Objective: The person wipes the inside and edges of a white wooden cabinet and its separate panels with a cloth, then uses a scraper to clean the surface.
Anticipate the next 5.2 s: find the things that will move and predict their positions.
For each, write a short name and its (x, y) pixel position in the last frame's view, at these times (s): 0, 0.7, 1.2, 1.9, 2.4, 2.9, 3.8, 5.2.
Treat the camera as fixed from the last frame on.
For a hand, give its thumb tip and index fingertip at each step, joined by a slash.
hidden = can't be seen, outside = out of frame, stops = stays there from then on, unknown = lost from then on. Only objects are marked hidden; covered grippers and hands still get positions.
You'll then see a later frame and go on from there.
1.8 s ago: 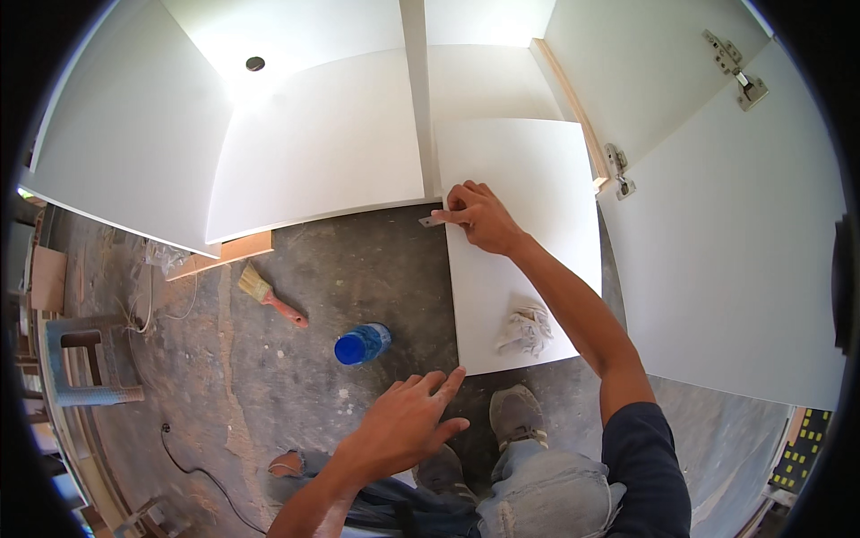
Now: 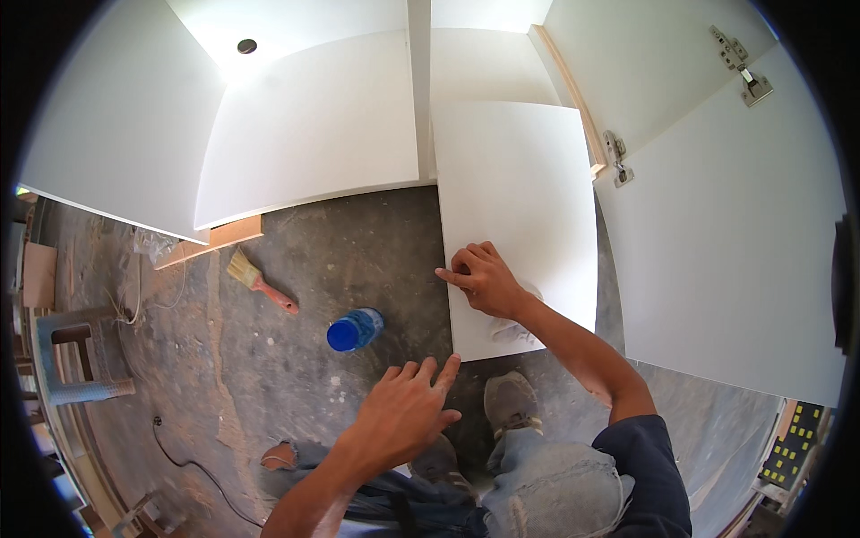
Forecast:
flat metal scraper blade: (445, 274) (443, 266) (447, 261) (446, 302) (448, 311) (447, 353) (440, 358) (411, 344)
crumpled off-white cloth: (516, 320) (516, 320) (516, 320) (516, 320) (516, 320) (516, 320) (516, 320) (508, 149)
left hand: (456, 416)/(450, 358) (455, 418)/(451, 359) (456, 419)/(451, 361) (455, 422)/(452, 362) (453, 422)/(452, 365) (421, 385)/(418, 334) (423, 346)/(418, 343) (396, 339)/(389, 333)
right hand: (464, 276)/(439, 269) (462, 275)/(437, 268) (462, 277)/(438, 270) (464, 303)/(442, 301) (467, 318)/(444, 315) (467, 343)/(446, 341) (458, 343)/(450, 334) (485, 167)/(494, 144)

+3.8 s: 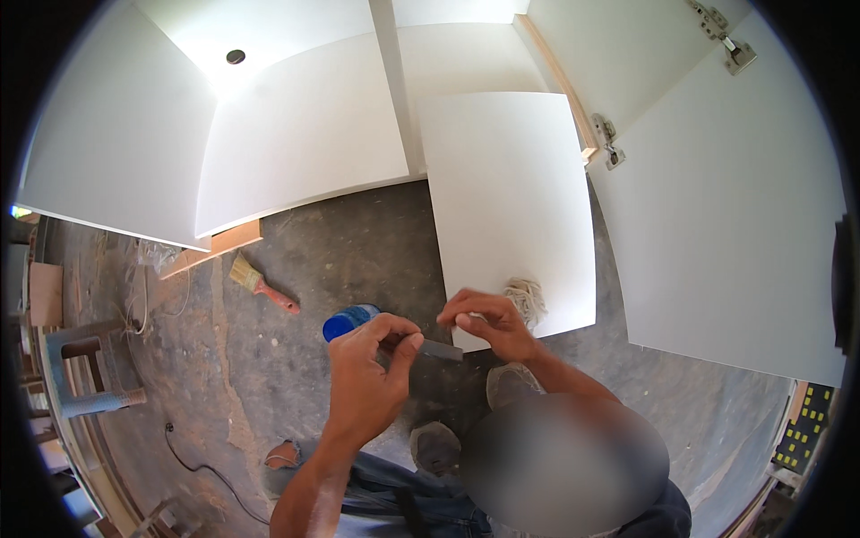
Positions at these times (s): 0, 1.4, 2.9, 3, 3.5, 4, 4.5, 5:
flat metal scraper blade: (433, 348) (401, 334) (393, 329) (381, 331) (391, 326) (401, 325) (392, 339) (405, 338)
crumpled off-white cloth: (525, 303) (495, 139) (461, 135) (456, 149) (426, 221) (462, 135) (591, 292) (459, 293)
left hand: (416, 337)/(411, 335) (387, 330)/(380, 325) (374, 328)/(368, 321) (366, 329)/(360, 322) (374, 321)/(369, 316) (377, 324)/(372, 319) (367, 341)/(361, 335) (372, 333)/(367, 328)
right hand: (454, 334)/(446, 325) (475, 159)/(483, 135) (454, 177)/(454, 145) unknown

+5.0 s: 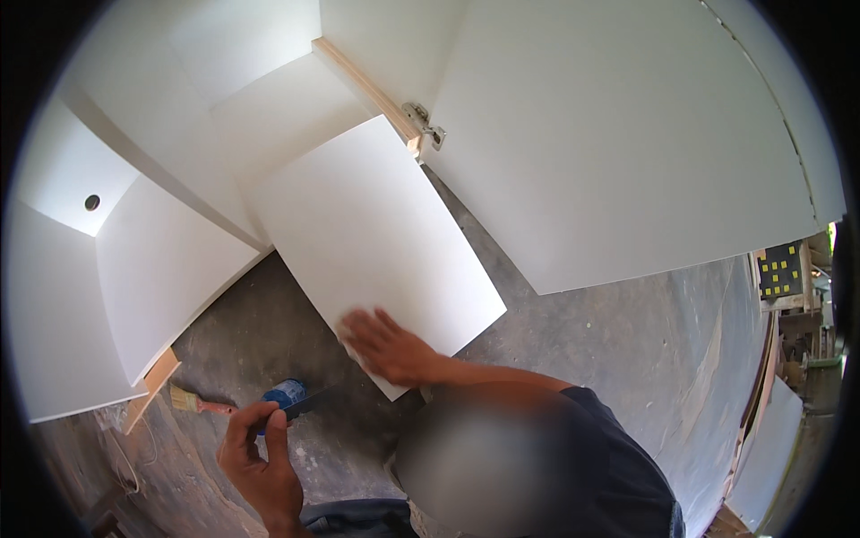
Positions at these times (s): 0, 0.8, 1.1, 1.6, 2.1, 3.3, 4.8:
flat metal scraper blade: (304, 405) (304, 428) (297, 434) (300, 430) (297, 435) (297, 420) (386, 373)
crumpled off-white cloth: (349, 334) (480, 316) (479, 316) (478, 317) (480, 320) (416, 353) (392, 290)
left hand: (276, 414)/(271, 411) (274, 434)/(269, 427) (270, 437)/(266, 430) (268, 432)/(264, 427) (272, 435)/(267, 430) (269, 430)/(262, 424) (371, 379)/(356, 362)
right hand: (371, 352)/(357, 317) (468, 341)/(482, 312) (470, 329)/(487, 305) (460, 330)/(481, 309) (469, 324)/(487, 305) (440, 367)/(420, 371) (405, 365)/(403, 361)

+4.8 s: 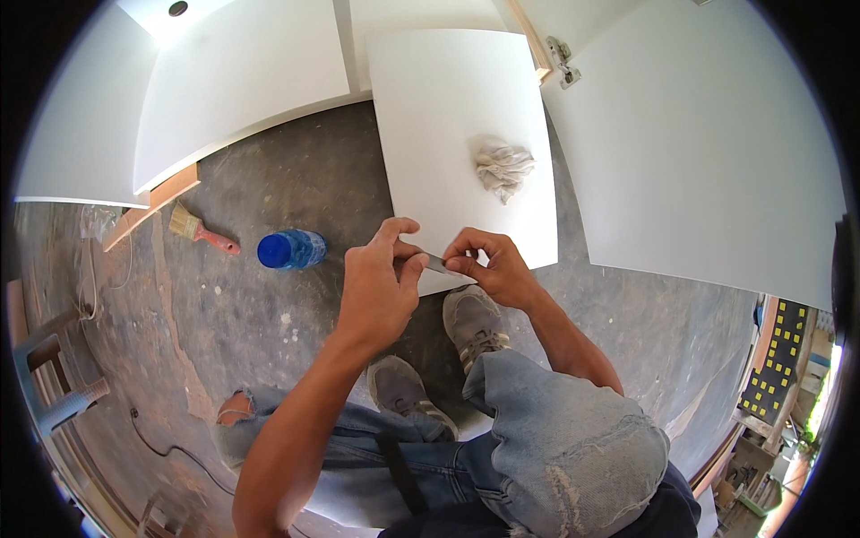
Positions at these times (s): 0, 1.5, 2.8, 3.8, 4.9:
flat metal scraper blade: (433, 262) (448, 259) (428, 282) hidden (457, 253)
left hand: (422, 257)/(413, 232) (405, 239)/(393, 203) (417, 236)/(403, 198) stops
right hand: (449, 266)/(449, 261) (470, 265)/(463, 260) (454, 274)/(450, 272) (453, 277)/(443, 277) (476, 267)/(466, 262)

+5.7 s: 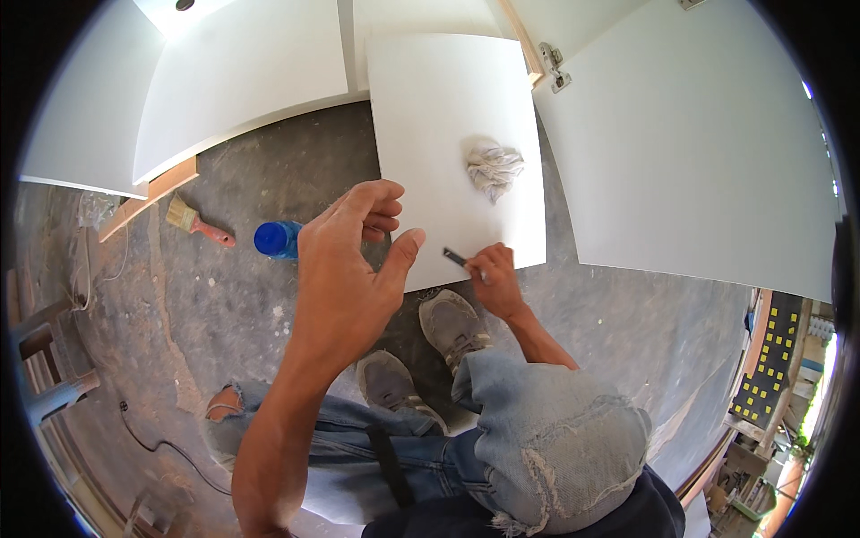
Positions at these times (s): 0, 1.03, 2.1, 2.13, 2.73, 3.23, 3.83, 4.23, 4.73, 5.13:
flat metal scraper blade: (460, 261) (421, 279) (433, 268) (421, 279) (415, 297) (424, 292) (435, 250) (389, 213) (350, 188) (322, 187)
crumpled off-white cloth: (493, 168) (493, 168) (493, 168) (493, 168) (493, 168) (493, 168) (493, 168) (493, 168) (418, 268) (479, 263)
left hand: (415, 232)/(401, 194) (415, 235)/(402, 194) (401, 223)/(384, 191) (399, 221)/(381, 190) (386, 214)/(365, 184) (384, 216)/(364, 186) (387, 211)/(366, 179) (382, 215)/(371, 210) (339, 185)/(336, 191) (313, 187)/(308, 193)
right hand: (467, 273)/(465, 271) (436, 282)/(433, 282) (449, 278)/(445, 272) (445, 282)/(440, 277) (438, 296)/(432, 290) (444, 285)/(439, 280) (448, 250)/(450, 247) (409, 214)/(408, 206) (433, 301)/(408, 278) (483, 289)/(467, 271)

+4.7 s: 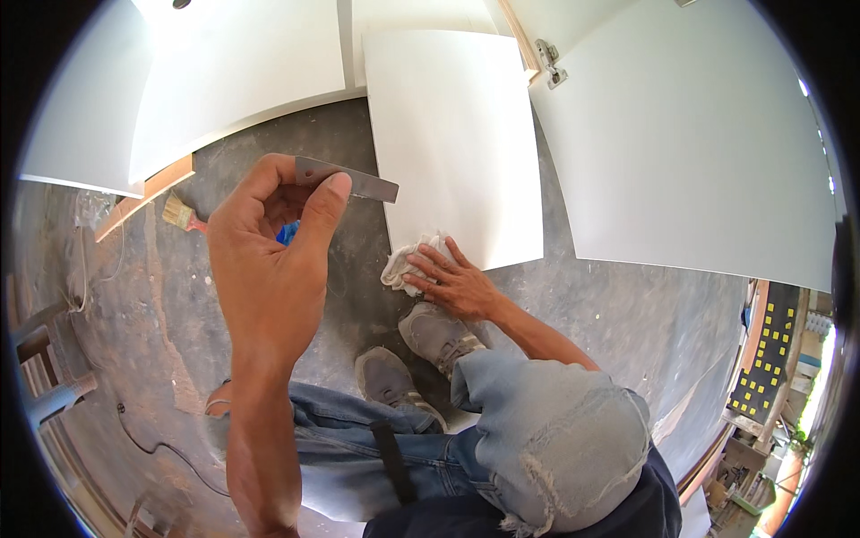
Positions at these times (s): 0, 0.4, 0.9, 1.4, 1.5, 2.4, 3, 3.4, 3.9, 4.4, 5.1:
flat metal scraper blade: (347, 179) (319, 177) (271, 189) (250, 199) (251, 196) (254, 158) (239, 157) (248, 143) (259, 158) stops
crumpled off-white cloth: (414, 264) (475, 259) (466, 249) (375, 167) (394, 265) (376, 135) (377, 126) (385, 78) (375, 55) (376, 44) (462, 42)
left hand: (336, 175)/(333, 182) (310, 177)/(304, 183) (260, 190)/(260, 191) (240, 199)/(241, 199) (239, 197)/(241, 198) (253, 152)/(252, 161) (236, 150)/(240, 162) (244, 140)/(247, 151) (247, 152)/(250, 162) (250, 158)/(253, 168) (248, 159)/(253, 168)
right hand: (430, 297)/(404, 274) (480, 284)/(464, 267) (466, 286)/(461, 249) (400, 193)/(382, 172) (418, 282)/(391, 271) (396, 159)/(386, 153) (412, 154)/(388, 143) (408, 111)/(394, 80) (380, 73)/(367, 50) (379, 69)/(371, 42) (444, 56)/(457, 33)

